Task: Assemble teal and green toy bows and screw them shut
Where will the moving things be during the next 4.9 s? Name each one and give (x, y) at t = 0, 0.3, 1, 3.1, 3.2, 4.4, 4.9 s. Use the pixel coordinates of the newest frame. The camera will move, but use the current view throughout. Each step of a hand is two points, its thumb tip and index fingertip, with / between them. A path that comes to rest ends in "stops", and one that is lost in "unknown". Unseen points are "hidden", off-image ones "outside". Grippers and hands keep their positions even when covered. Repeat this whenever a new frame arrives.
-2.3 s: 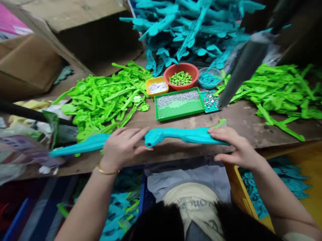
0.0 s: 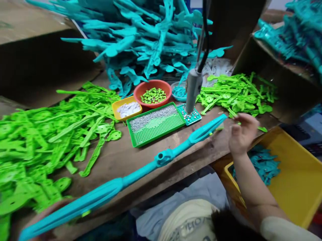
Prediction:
assembled teal and green toy bow: hidden (159, 159) (160, 167) (184, 143) (184, 143) (188, 148) (149, 182)
right hand: (228, 129)/(218, 115) (214, 127)/(212, 123) (217, 132)/(215, 129) unknown

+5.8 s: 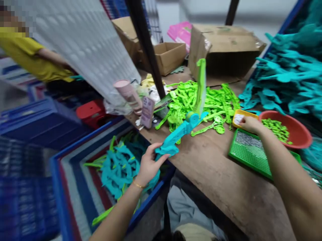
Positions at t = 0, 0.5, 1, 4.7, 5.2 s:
assembled teal and green toy bow: (169, 144) (173, 149) (189, 152) hidden hidden
left hand: (167, 155)/(161, 146) (171, 156)/(167, 146) (188, 159)/(185, 144) unknown
right hand: (239, 124)/(240, 126) (246, 113)/(248, 117) (215, 137)/(216, 138) outside outside

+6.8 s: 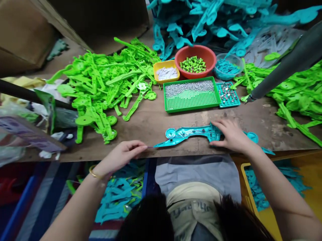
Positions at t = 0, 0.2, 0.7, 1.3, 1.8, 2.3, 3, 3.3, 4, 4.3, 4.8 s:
teal bow half-shell with wires: (212, 134) (208, 134) (206, 135) (228, 132) (236, 133) (224, 132) (216, 135) (215, 134) (220, 140) stops
left hand: (148, 148)/(148, 152) (154, 153)/(155, 158) (136, 130)/(138, 126) (175, 117)/(177, 120) (194, 125)/(191, 112) (190, 127)/(186, 117) (186, 132)/(182, 118) (187, 132)/(182, 117) (199, 146)/(198, 120) (212, 138)/(215, 116) (206, 137)/(207, 132)
right hand: (211, 143)/(211, 121) (204, 134)/(203, 128) (204, 135)/(201, 130) (215, 132)/(211, 126) (228, 133)/(223, 128) (223, 136)/(219, 127) (219, 135)/(218, 132) (230, 134)/(229, 124) (285, 121)/(284, 122) (220, 151)/(215, 142) outside/(304, 138)

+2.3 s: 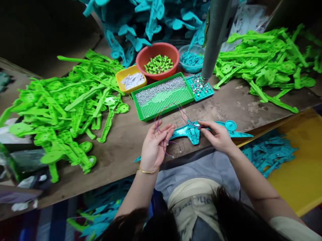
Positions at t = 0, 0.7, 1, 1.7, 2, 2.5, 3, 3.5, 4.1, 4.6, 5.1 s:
teal bow half-shell with wires: (192, 131) (188, 135) (187, 134) (187, 141) (187, 141) (187, 141) (187, 141) (191, 133) (189, 135) stops
left hand: (167, 132)/(161, 122) (164, 138)/(158, 125) (164, 138)/(157, 124) (177, 149)/(174, 122) (188, 138)/(187, 114) (182, 139)/(183, 133) (181, 134)/(183, 132) (186, 136)/(189, 131) (185, 138)/(187, 137) stops
right hand: (202, 130)/(196, 123) (198, 131)/(197, 128) (208, 127)/(204, 118) (254, 101)/(254, 101) (200, 148)/(190, 142) (298, 118)/(265, 116) (196, 136)/(194, 135) (225, 112)/(226, 110) (203, 129)/(205, 128) (201, 127)/(202, 128) (197, 126)/(198, 129)

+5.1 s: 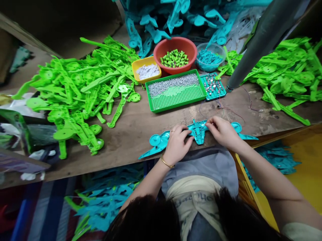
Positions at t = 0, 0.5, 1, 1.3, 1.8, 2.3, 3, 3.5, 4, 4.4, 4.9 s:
teal bow half-shell with wires: (198, 131) (199, 131) (197, 131) (197, 132) (194, 129) (200, 134) (194, 130) (194, 128) (197, 126) (187, 125) (196, 126)
green bow limb half: (118, 109) (118, 109) (118, 109) (118, 109) (118, 109) (118, 109) (118, 109) (118, 109) (118, 109) (118, 109) (117, 118)
left hand: (193, 136)/(193, 133) (192, 136)/(193, 133) (192, 136)/(193, 135) (192, 134)/(193, 135) (178, 130)/(178, 133) (126, 130)/(127, 131) (146, 140)/(146, 139) (140, 148)/(140, 148) (97, 143)/(93, 149) (128, 157)/(130, 156) (130, 92)/(119, 87)
right hand: (206, 124)/(206, 127) (212, 124)/(213, 126) (202, 129)/(203, 131) (202, 131)/(202, 131) (203, 134)/(202, 133) (221, 131)/(224, 123) (220, 121)/(218, 118) (222, 120)/(224, 111) (221, 119)/(216, 112) (173, 146)/(157, 133) (174, 122)/(171, 116)

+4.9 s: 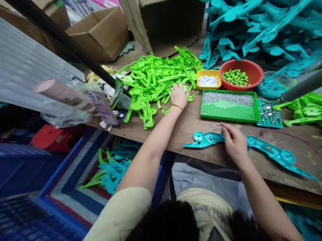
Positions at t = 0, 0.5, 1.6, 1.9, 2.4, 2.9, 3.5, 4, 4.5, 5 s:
teal bow half-shell with wires: (244, 143) (256, 149) stops
green bow limb half: (169, 107) (185, 95) (195, 135) (195, 136) (195, 138) (190, 133) (191, 134) (192, 135) (193, 138) (195, 140)
left hand: (188, 91)/(183, 85) (190, 103)/(191, 90) (211, 149)/(215, 139) (203, 138)/(203, 135) (182, 126)/(183, 126) (184, 127)/(186, 129) (186, 128)/(186, 130) (186, 135)/(189, 130) (189, 133)/(192, 134) (188, 132)/(190, 132)
right hand: (223, 130)/(220, 124) (227, 140)/(225, 134) (231, 139)/(227, 133) (214, 139)/(209, 135) (204, 131)/(202, 131) (193, 138)/(192, 140) (195, 140)/(193, 140) (198, 141)/(195, 142) (197, 140)/(195, 143) (193, 132)/(189, 132)

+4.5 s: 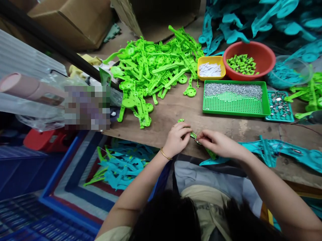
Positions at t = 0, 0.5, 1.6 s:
left hand: (190, 132)/(194, 132) (189, 131)/(192, 130) (189, 136)/(187, 134)
right hand: (200, 140)/(198, 143) (195, 131)/(190, 131) (198, 143)/(199, 144)

